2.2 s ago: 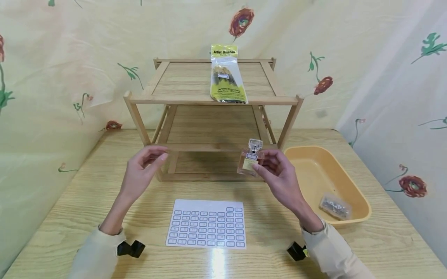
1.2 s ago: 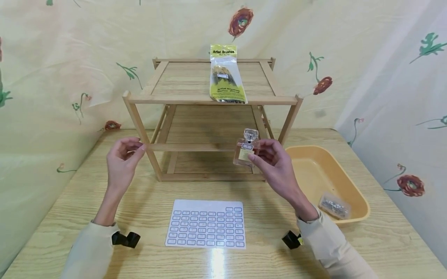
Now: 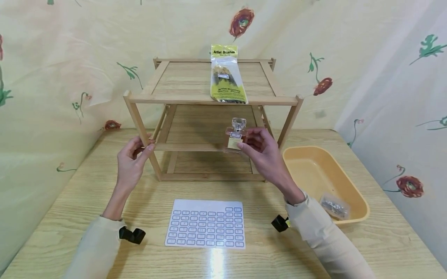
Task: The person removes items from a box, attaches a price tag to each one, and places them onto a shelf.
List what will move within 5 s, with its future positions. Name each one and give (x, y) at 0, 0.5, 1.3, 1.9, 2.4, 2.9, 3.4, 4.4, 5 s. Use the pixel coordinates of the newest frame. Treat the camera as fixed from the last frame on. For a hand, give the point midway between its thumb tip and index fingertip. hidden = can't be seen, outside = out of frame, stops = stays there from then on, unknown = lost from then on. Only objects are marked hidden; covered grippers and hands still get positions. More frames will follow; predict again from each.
glass perfume bottle: (235, 139) (229, 134) (223, 126) (217, 126) stops
right hand: (250, 139) (243, 134) (237, 127) (231, 127) (229, 127) (229, 126) (229, 127) (248, 138) (259, 151)

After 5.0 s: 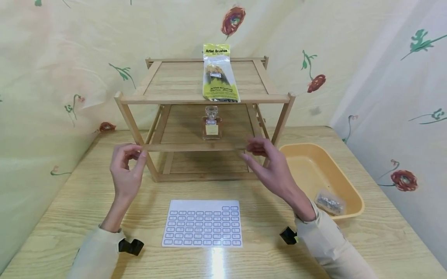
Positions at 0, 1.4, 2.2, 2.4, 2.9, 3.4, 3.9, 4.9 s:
left hand: (150, 150) (213, 171) (252, 180) (257, 180) (269, 183) (280, 188) (287, 191) (299, 191)
right hand: (254, 149) (280, 166) (296, 168) (301, 169) (314, 173) (319, 177) (328, 180) (335, 187)

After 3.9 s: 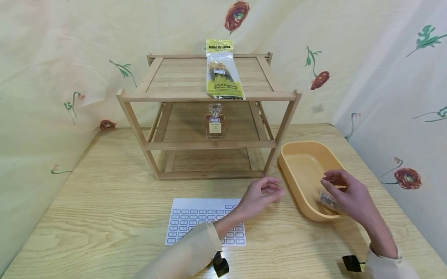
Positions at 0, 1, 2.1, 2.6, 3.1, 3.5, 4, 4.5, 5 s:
small clear box of metal parts: (330, 201) (330, 201) (330, 201) (333, 200) (331, 200) (330, 200) (327, 200) (327, 193) (326, 184)
left hand: (290, 189) (303, 190) (307, 190) (307, 190) (308, 190) (308, 190) (307, 190) (307, 191) (301, 189)
right hand: (331, 179) (338, 185) (338, 189) (336, 191) (335, 193) (332, 194) (328, 193) (329, 185) (331, 178)

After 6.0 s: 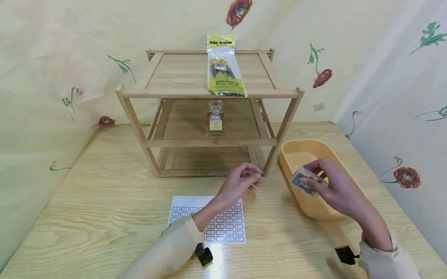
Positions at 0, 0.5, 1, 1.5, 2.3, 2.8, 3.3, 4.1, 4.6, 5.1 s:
small clear box of metal parts: (306, 181) (293, 187) (279, 193) (268, 196) (263, 196) (263, 195) (263, 194) (263, 193) (267, 194) (267, 194)
left hand: (268, 174) (249, 173) (232, 176) (217, 178) (198, 178) (197, 178) (196, 178) (194, 178) (192, 183) (191, 195)
right hand: (311, 177) (294, 182) (279, 188) (268, 191) (261, 191) (260, 189) (260, 186) (260, 186) (256, 185) (245, 195)

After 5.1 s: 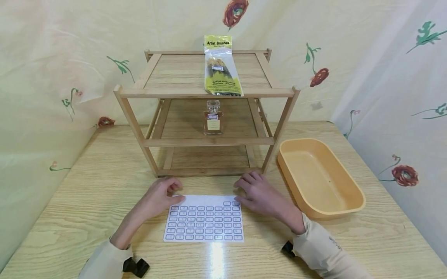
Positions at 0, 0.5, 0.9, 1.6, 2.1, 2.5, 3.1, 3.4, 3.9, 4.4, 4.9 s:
small blue-bordered price sticker: (227, 203) (227, 203) (227, 203) (226, 202) (223, 199) (221, 197) stops
left hand: (190, 194) (186, 196) (185, 198) (184, 197) (190, 193) (203, 189) (225, 190) stops
right hand: (243, 194) (241, 199) (241, 200) (238, 196) (234, 193) (232, 192) (231, 189) (230, 188) (230, 190) (231, 195) (230, 197)

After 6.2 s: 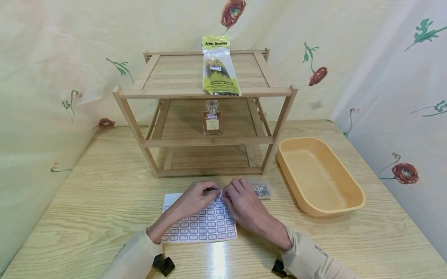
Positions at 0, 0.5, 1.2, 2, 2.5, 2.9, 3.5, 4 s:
small blue-bordered price sticker: (219, 195) (219, 194) (219, 200) (224, 194) (227, 192) (229, 191) stops
right hand: (231, 197) (229, 199) (231, 200) (236, 195) (239, 193) (241, 192) stops

